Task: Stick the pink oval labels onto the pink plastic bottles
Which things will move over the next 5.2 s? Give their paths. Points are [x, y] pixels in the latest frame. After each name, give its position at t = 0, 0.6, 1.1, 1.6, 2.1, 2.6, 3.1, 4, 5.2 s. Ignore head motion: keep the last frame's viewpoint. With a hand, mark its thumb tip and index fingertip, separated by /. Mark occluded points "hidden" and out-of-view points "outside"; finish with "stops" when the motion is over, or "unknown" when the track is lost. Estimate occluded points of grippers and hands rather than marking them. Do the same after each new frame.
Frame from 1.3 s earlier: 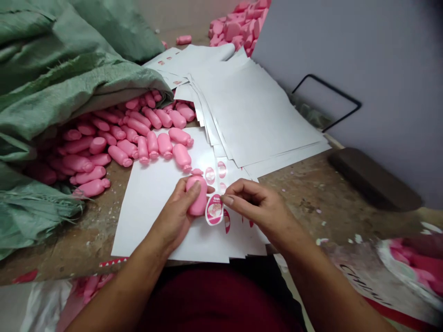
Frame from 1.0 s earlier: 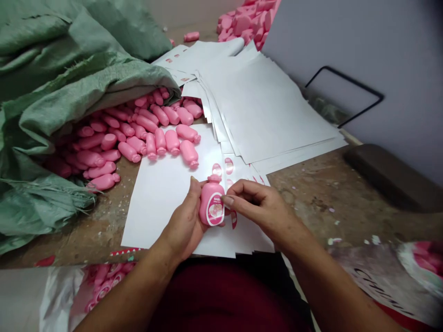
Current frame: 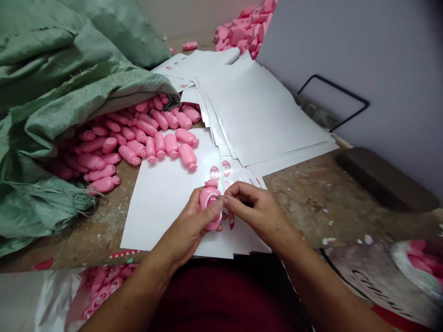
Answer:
pink plastic bottle: [210, 206] [206, 205] [136, 249] hidden hidden hidden hidden hidden hidden
pink plastic bottle: [104, 185] [104, 185] [104, 185] [104, 179] [187, 166] [215, 189] [216, 188] [217, 189] [217, 209]
pink oval label: [213, 206] [207, 206] [134, 255] hidden hidden hidden hidden hidden hidden
small black pointed tool: [242, 200] [248, 200] [243, 188] [239, 179] [236, 171] [232, 169] [230, 168] [231, 169] [228, 189]
left hand: [224, 197]/[220, 192] [210, 199]/[215, 192] [132, 243]/[147, 228] [106, 178]/[113, 178] [196, 170]/[196, 159] [211, 190]/[223, 181] [211, 188]/[225, 182] [209, 189]/[223, 181] [210, 207]/[219, 193]
right hand: [217, 197]/[225, 207] [227, 193]/[230, 200] [224, 202]/[228, 206] [224, 206]/[226, 206] [231, 171]/[230, 174] [228, 166]/[225, 169] [223, 166]/[223, 170] [225, 166]/[223, 169] [227, 187]/[223, 187]

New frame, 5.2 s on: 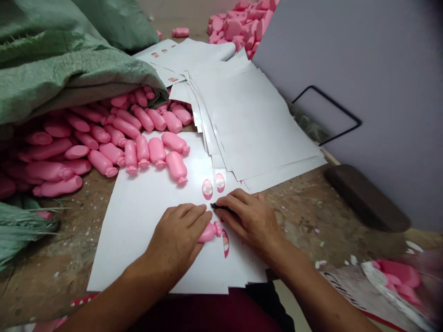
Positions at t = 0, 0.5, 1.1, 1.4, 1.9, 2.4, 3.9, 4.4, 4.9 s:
pink plastic bottle: [208, 232] [208, 232] [208, 233] [208, 233] [195, 223] [181, 272] [195, 259] stops
pink oval label: [208, 189] [208, 189] [208, 189] [208, 189] [232, 164] [216, 239] [200, 263] stops
small black pointed tool: [221, 208] [220, 207] [221, 205] [219, 204] [241, 185] [249, 232] [225, 251] stops
left hand: [201, 231]/[211, 213] [201, 234]/[212, 216] [201, 232]/[211, 216] [201, 232]/[212, 216] [206, 231]/[209, 212] [197, 271]/[202, 239] [175, 233]/[199, 221] [190, 245]/[200, 229] [186, 243]/[197, 229]
right hand: [220, 206]/[215, 205] [220, 204]/[215, 205] [218, 203]/[214, 204] [215, 203]/[210, 202] [237, 191]/[224, 182] [223, 234]/[227, 232] [203, 258]/[210, 238] [202, 262]/[208, 243] [202, 261]/[209, 239]

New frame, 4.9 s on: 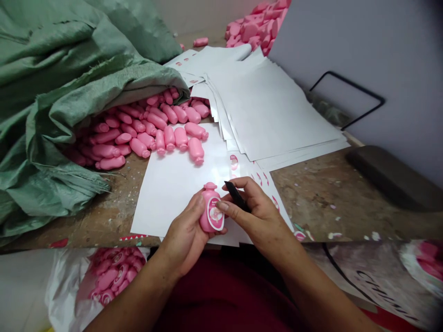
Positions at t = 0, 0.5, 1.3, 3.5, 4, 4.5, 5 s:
pink plastic bottle: [211, 208] [211, 208] [212, 220] hidden hidden hidden hidden
pink plastic bottle: [196, 151] [196, 151] [196, 151] [99, 216] [126, 210] [153, 203] [195, 183]
small black pointed tool: [237, 196] [236, 197] [241, 193] hidden hidden [376, 130] [245, 198]
white label backing sheet: [181, 182] [181, 182] [181, 182] [206, 131] hidden [265, 113] [270, 113]
left hand: [205, 193]/[214, 187] [211, 196]/[216, 187] [220, 214]/[226, 199] [109, 221]/[103, 209] unknown

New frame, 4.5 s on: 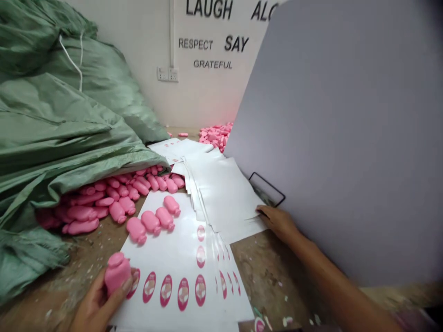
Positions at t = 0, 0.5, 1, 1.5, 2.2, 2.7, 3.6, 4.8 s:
pink plastic bottle: [118, 275] [163, 252] [173, 253] [173, 253] [171, 255] [177, 272] [179, 276] hidden
pink oval label: [183, 294] [183, 294] [183, 294] [183, 294] [182, 286] [182, 281] [181, 279] hidden
small black pointed tool: [263, 227] [207, 271] [201, 278] [200, 277] [207, 278] [207, 268] [209, 266] [187, 277]
left hand: [136, 272]/[128, 261] [172, 247]/[170, 244] [180, 251]/[177, 242] [180, 250]/[178, 245] [179, 249]/[176, 244] [173, 246]/[188, 253] [192, 288]/[190, 259] [149, 238]/[147, 227]
right hand: [260, 208]/[258, 211] [199, 270]/[199, 266] [195, 275]/[194, 280] [193, 274]/[195, 279] [187, 276]/[197, 283] [185, 268]/[192, 274] [194, 258]/[197, 265] [180, 273]/[179, 275]

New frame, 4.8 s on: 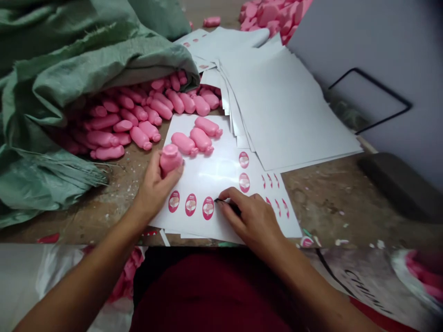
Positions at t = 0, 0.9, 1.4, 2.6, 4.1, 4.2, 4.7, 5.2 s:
pink plastic bottle: [170, 160] [191, 181] [192, 181] [194, 181] [209, 206] [208, 209] hidden hidden
small black pointed tool: [229, 205] [229, 205] [229, 203] [246, 205] [247, 200] [249, 200] [226, 205] [228, 205]
left hand: [182, 167]/[178, 156] [203, 177]/[197, 174] [202, 178]/[197, 176] [203, 178]/[199, 173] [226, 210]/[222, 190] [228, 219]/[218, 190] [121, 209]/[132, 191] [150, 144]/[151, 140]
right hand: [222, 201]/[219, 203] [221, 199]/[222, 202] [222, 198]/[221, 201] [218, 200]/[230, 209] [221, 195]/[229, 202] [222, 193]/[230, 199] [208, 202]/[211, 207] [217, 202]/[217, 204]

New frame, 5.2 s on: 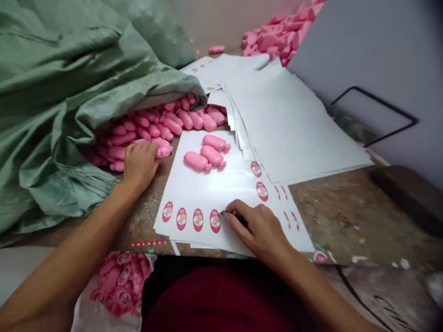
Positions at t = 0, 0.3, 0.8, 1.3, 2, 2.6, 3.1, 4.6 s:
pink plastic bottle: [159, 151] [198, 194] [198, 196] [198, 196] [199, 196] [199, 196] [198, 196] [216, 214]
small black pointed tool: [236, 216] [234, 216] [232, 215] [231, 218] [231, 217] [232, 216] [234, 215] [248, 209]
left hand: [163, 158]/[164, 154] [209, 193]/[202, 188] [207, 192]/[202, 186] [206, 192]/[202, 187] [208, 193]/[204, 188] [208, 193]/[204, 187] [206, 191]/[203, 188] [220, 201]/[226, 195]
right hand: [226, 213]/[225, 215] [225, 212]/[225, 213] [223, 210]/[225, 214] [220, 214]/[224, 217] [222, 213]/[224, 216] [221, 212]/[225, 213] [224, 211]/[231, 214] [224, 204]/[236, 214]

